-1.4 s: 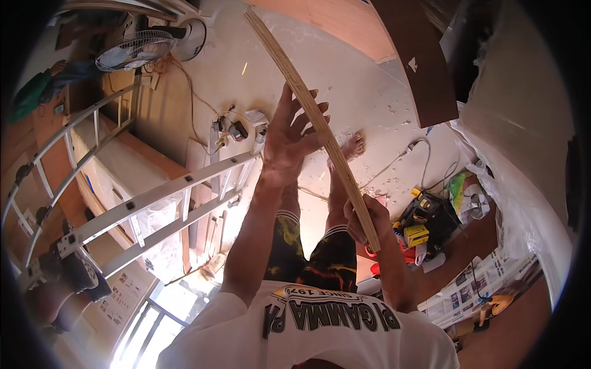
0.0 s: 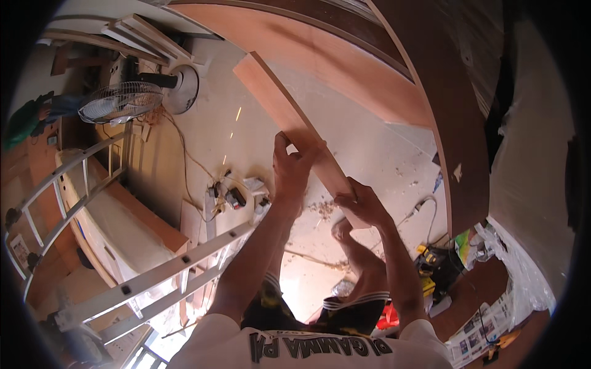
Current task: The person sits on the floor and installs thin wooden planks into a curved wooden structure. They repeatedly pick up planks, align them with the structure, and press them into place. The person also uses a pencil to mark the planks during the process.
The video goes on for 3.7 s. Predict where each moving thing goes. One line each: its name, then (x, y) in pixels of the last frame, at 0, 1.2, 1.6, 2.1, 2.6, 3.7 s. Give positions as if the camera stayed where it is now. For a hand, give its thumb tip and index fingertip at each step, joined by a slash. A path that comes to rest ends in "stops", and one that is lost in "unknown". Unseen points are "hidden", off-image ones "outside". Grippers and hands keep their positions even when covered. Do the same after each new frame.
light wooden plank: (303, 134) (404, 84) (402, 80) (390, 73) (395, 77) (399, 75)
left hand: (320, 147)/(296, 132) (407, 123)/(403, 113) (409, 115)/(400, 101) (405, 109)/(392, 94) (409, 108)/(394, 91) (407, 109)/(396, 98)
right hand: (337, 201)/(337, 185) (382, 118)/(375, 110) (380, 110)/(375, 102) (367, 104)/(367, 99) (375, 109)/(374, 107) (374, 111)/(376, 108)

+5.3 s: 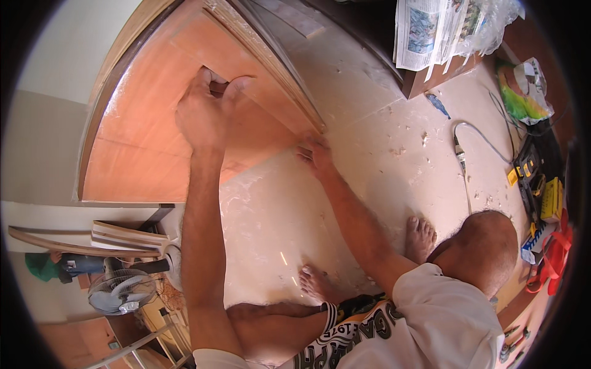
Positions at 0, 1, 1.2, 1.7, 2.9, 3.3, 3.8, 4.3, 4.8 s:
light wooden plank: (244, 79) (245, 80) (243, 80) (248, 85) (282, 109) (276, 138) (307, 205) (185, 270) (85, 324)
left hand: (249, 80)/(220, 89) (244, 80)/(217, 90) (243, 83)/(215, 91) (248, 88)/(223, 97) (259, 89)/(232, 74) (194, 94)/(186, 92) (109, 174)/(109, 175) (185, 345)/(200, 339) (84, 333)/(91, 326)
right hand: (305, 134)/(309, 134) (303, 135)/(306, 136) (301, 136)/(305, 136) (309, 137)/(311, 135) (297, 160)/(304, 148) (279, 144)/(284, 138) (304, 195)/(308, 193) (177, 260)/(180, 252) (81, 328)/(82, 324)

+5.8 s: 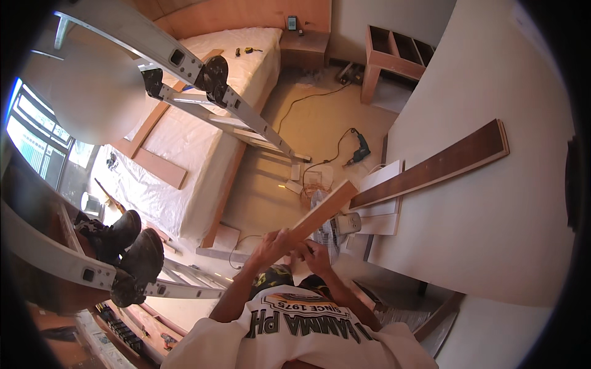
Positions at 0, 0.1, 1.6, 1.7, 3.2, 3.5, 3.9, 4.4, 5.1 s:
light wooden plank: (300, 231) (296, 233) outside outside (100, 326) (98, 341) (106, 356) (101, 342) (124, 343)
left hand: (285, 230)/(291, 240) (278, 236)/(287, 246) outside outside (118, 345)/(117, 348) (104, 338)/(104, 343) (102, 346)/(107, 354) (96, 332)/(101, 337) (122, 342)/(125, 341)
right hand: (300, 243)/(299, 248) (303, 245)/(301, 249) outside outside (92, 325)/(96, 324) (94, 340)/(95, 336) (88, 334)/(91, 334) (97, 339)/(96, 335) (124, 352)/(128, 354)

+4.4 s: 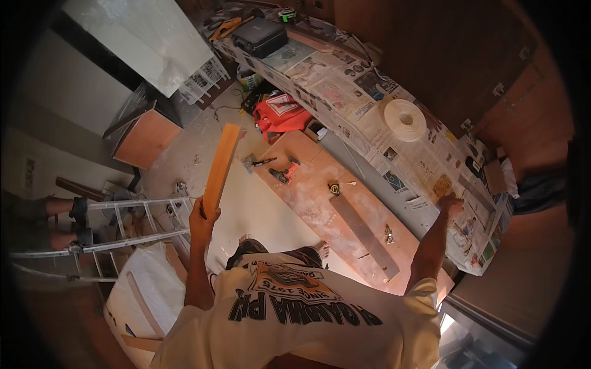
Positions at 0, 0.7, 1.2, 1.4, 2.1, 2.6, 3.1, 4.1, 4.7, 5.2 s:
light wooden plank: (215, 184) (163, 181) (138, 137) (133, 122) (122, 149) (158, 143) (166, 123) (166, 117) stops
pencil: hidden (232, 162) (128, 103) (123, 97) (145, 131) (167, 131) (182, 132) stops
left hand: (220, 207)/(211, 196) (171, 182)/(165, 184) (154, 143)/(153, 142) (153, 140)/(154, 140) (119, 146)/(121, 144) (154, 138)/(153, 139) (165, 124)/(163, 124) (165, 117)/(160, 116) stops
right hand: (455, 195)/(458, 203) (229, 164)/(231, 159) (124, 116)/(128, 107) (119, 107)/(124, 100) (144, 134)/(146, 128) (176, 147)/(177, 139) (181, 135)/(183, 129) stops

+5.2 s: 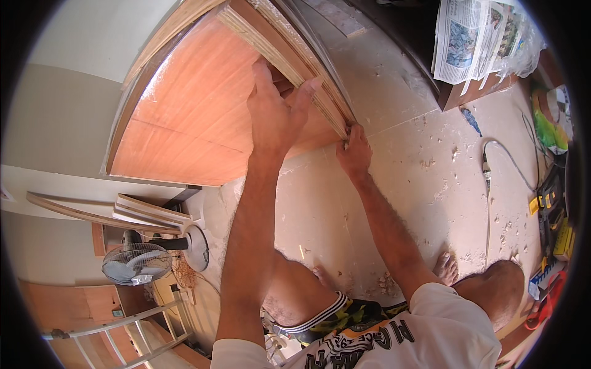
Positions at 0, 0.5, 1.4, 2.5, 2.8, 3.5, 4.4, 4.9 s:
light wooden plank: (299, 74) (299, 76) (289, 79) (289, 81) (290, 80) (290, 81) (292, 83) (285, 77)
right hand: (343, 140)/(349, 129) (343, 142)/(348, 131) (342, 140)/(349, 132) (342, 143)/(353, 135) (343, 144)/(351, 138) (345, 144)/(352, 134) (321, 135)/(341, 127) (330, 133)/(341, 124)

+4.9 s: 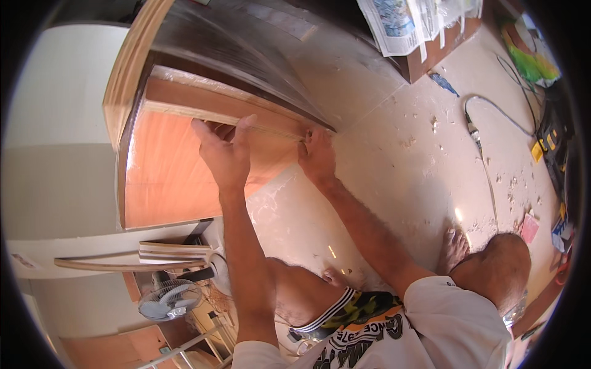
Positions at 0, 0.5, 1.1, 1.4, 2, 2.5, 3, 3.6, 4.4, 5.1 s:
light wooden plank: (235, 113) (246, 96) (255, 97) (257, 90) (238, 110) (242, 96) (250, 88) (249, 90) (246, 106) (173, 152)
pencil: hidden (313, 131) (315, 131) (314, 138) (304, 146) (309, 140) (315, 138) (315, 139) (319, 134) (281, 64)
left hand: (250, 114)/(221, 111) (257, 112)/(221, 102) (244, 126)/(226, 110) (247, 125)/(226, 106) (234, 130)/(203, 120) (242, 121)/(200, 107) (256, 111)/(202, 97) (253, 112)/(200, 100) (245, 128)/(212, 111) (154, 189)/(145, 187)
right hand: (300, 144)/(308, 133) (302, 141)/(312, 129) (296, 143)/(309, 121) (297, 148)/(310, 127) (293, 148)/(300, 136) (299, 142)/(307, 136) (306, 134)/(312, 132) (307, 136)/(312, 135) (303, 144)/(318, 128) (250, 83)/(279, 71)

